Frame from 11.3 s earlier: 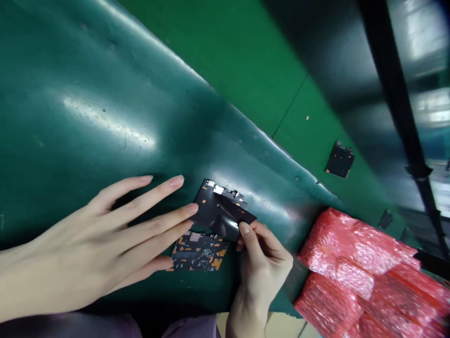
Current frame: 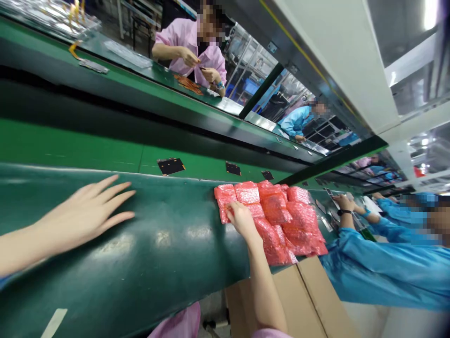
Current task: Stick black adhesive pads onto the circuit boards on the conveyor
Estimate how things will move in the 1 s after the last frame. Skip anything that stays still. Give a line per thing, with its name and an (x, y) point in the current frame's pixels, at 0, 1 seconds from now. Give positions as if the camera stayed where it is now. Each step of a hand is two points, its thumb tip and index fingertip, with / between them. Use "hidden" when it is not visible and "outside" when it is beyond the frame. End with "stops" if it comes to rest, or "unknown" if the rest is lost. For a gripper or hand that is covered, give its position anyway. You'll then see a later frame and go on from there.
red bubble wrap bag: (226, 202) (168, 221)
right hand: (228, 212)/(223, 213) (237, 210)/(237, 211)

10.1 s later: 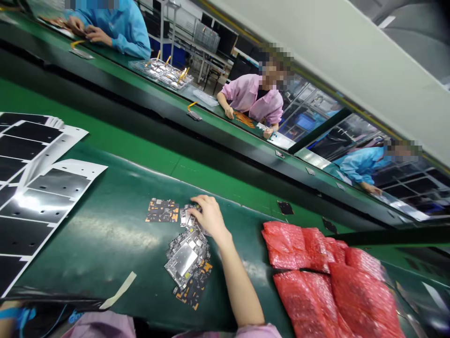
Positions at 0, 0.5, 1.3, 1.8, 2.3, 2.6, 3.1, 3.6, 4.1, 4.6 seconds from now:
black and orange circuit board: (188, 218) (188, 218) (142, 243) (158, 220) (162, 216) stops
black and orange circuit board: (195, 210) (214, 223) (215, 215) (197, 217) (196, 205) stops
black and orange circuit board: (183, 261) (183, 261) (183, 261) (183, 261) (183, 261) (184, 253) (154, 242) (138, 236) stops
black and orange circuit board: hidden hidden hidden hidden (191, 240) (191, 240) (184, 247) (215, 231) (212, 244) (193, 228)
black and orange circuit board: hidden hidden hidden hidden hidden hidden hidden (191, 245) (184, 229) (158, 242)
black and orange circuit board: (194, 284) (194, 284) (194, 284) (194, 284) (194, 284) (194, 284) (194, 284) (194, 284) (194, 284) (197, 302)
right hand: (188, 211)/(190, 201) (223, 221)/(219, 223) (214, 213)/(215, 202) (198, 212)/(191, 206) (184, 263)/(193, 239) (188, 253)/(188, 254) (196, 246)/(193, 234) (223, 234)/(218, 230) (216, 244)/(207, 235) (185, 277)/(194, 244)

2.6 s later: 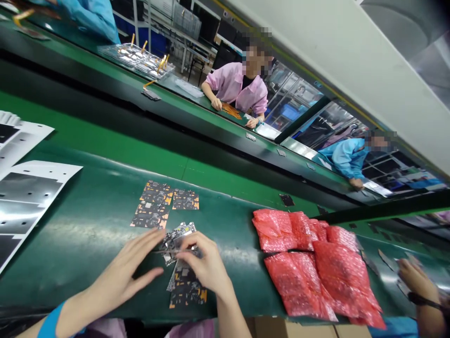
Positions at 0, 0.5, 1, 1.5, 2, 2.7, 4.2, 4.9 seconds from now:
black and orange circuit board: (173, 251) (140, 243) (121, 239) stops
black and orange circuit board: (179, 238) (176, 243) (207, 224) (205, 237) (185, 224) stops
black and orange circuit board: hidden hidden (182, 241) (173, 225) (146, 242) (171, 269) (179, 251) (169, 265)
black and orange circuit board: (188, 288) (188, 288) (188, 288) (188, 288) (190, 297) (219, 260) (212, 207) (212, 207)
black and orange circuit board: hidden (182, 269) (182, 269) (182, 269) (181, 271) (204, 259) (224, 235) (205, 237)
left hand: (154, 269)/(162, 239) (115, 262)/(140, 249) (176, 251)/(178, 235) (162, 235)/(177, 226) (145, 243)/(139, 220) (168, 274)/(178, 262) (180, 273)/(192, 264) (132, 222)/(133, 208)
right hand: (179, 250)/(179, 251) (188, 242)/(184, 230) (214, 226)/(209, 223) (208, 237)/(198, 230) (178, 273)/(186, 240) (222, 247)/(217, 245) (228, 231)/(225, 229) (208, 224)/(210, 211)

